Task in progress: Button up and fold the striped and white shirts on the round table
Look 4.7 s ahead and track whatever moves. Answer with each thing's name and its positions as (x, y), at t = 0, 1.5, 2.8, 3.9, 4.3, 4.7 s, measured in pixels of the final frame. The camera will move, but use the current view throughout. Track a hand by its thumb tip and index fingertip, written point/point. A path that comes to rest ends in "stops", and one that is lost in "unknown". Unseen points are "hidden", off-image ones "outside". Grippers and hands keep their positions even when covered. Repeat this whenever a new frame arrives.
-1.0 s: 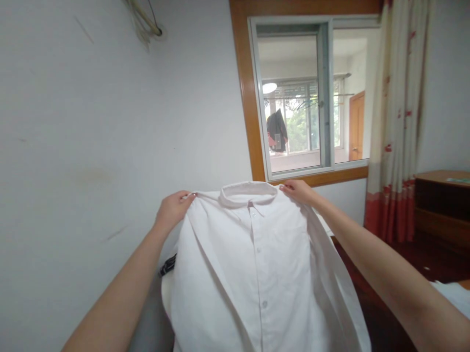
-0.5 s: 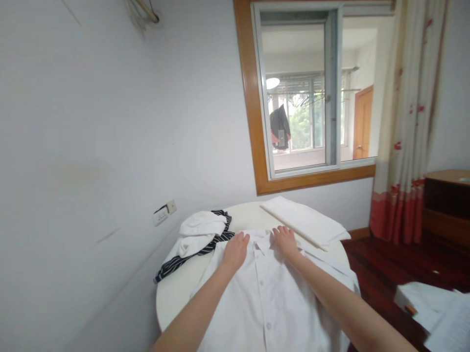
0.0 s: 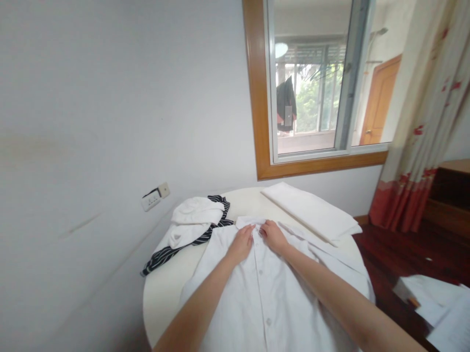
right hand: (263, 232)/(261, 234) (261, 226)/(258, 225) (260, 229)/(256, 229) (273, 217)/(269, 216) (272, 218)/(270, 217) (275, 216)/(273, 215)

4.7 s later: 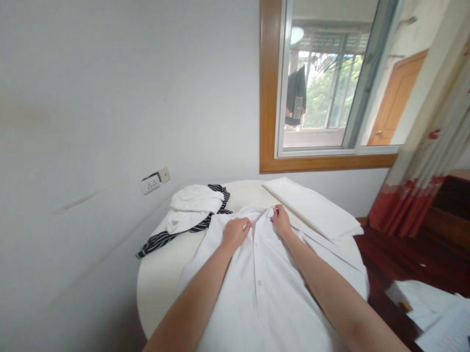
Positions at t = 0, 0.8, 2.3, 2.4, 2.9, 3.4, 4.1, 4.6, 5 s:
left hand: (251, 222)/(250, 225) (249, 234)/(243, 222) (257, 232)/(260, 231) (257, 232)/(261, 230) (255, 237)/(258, 234) (255, 236)/(256, 235) (254, 244)/(256, 242) (257, 249)/(261, 246) (254, 241)/(261, 240)
right hand: (275, 209)/(273, 208) (271, 210)/(268, 205) (263, 231)/(261, 230) (263, 229)/(262, 229) (264, 228)/(261, 228) (260, 231)/(259, 230) (267, 224)/(263, 223) (267, 214)/(263, 212) (267, 214)/(265, 212)

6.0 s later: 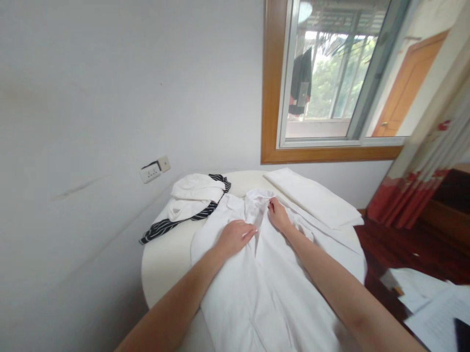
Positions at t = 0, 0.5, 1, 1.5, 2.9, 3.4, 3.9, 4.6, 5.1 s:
white button-up shirt: (262, 274) (263, 273) (263, 273) (262, 272) (264, 275) (262, 271) (259, 262) (262, 268) (332, 285)
left hand: (255, 231)/(256, 232) (261, 255)/(260, 257) (259, 255)/(258, 254) (257, 250)/(258, 248) (229, 238)/(217, 241) (246, 213)/(245, 209) (246, 203)/(246, 206) (269, 156)/(271, 154) (336, 167)/(317, 157)
right hand: (270, 205)/(267, 204) (277, 201)/(274, 201) (277, 201)/(275, 200) (277, 201)/(275, 200) (297, 205)/(293, 208) (273, 213)/(268, 211) (264, 203)/(269, 200) (264, 161)/(258, 153) outside/(292, 12)

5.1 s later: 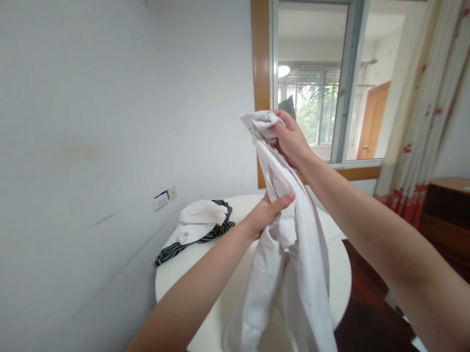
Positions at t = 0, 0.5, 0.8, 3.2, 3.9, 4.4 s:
white button-up shirt: (286, 244) (161, 268) (135, 216) (189, 225) stops
off-white shirt with chest pocket: (329, 223) (329, 223) (329, 223) (302, 215) (294, 202) (277, 239)
left hand: (293, 191)/(291, 184) (171, 193)/(174, 202) (169, 168)/(163, 162) (218, 226)/(220, 211) (230, 214)/(226, 204) (245, 239)/(245, 229)
right hand: (268, 116)/(265, 117) (312, 201)/(301, 195) (316, 204)/(308, 203) (323, 224)/(332, 224) (290, 217)/(285, 211) (307, 277)/(302, 278)

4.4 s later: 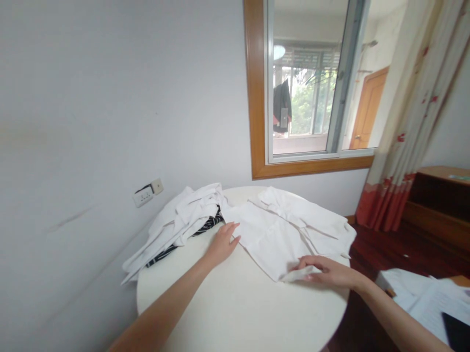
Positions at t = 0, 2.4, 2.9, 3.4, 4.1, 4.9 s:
off-white shirt with chest pocket: (275, 240) (273, 223) (247, 296) (243, 296) (242, 289) (245, 291)

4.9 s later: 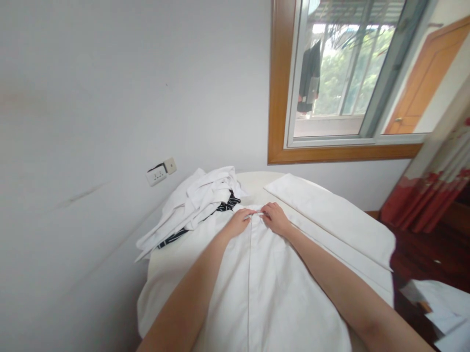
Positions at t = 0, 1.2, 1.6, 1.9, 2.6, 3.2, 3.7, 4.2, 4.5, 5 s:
left hand: (250, 218)/(257, 213) (255, 222)/(256, 221) (259, 223)/(257, 222) (258, 222)/(256, 220) (257, 221)/(257, 220) (257, 223)/(259, 220) (255, 222)/(260, 220) (258, 225)/(258, 223) (260, 225)/(257, 224) (257, 220)/(255, 221)

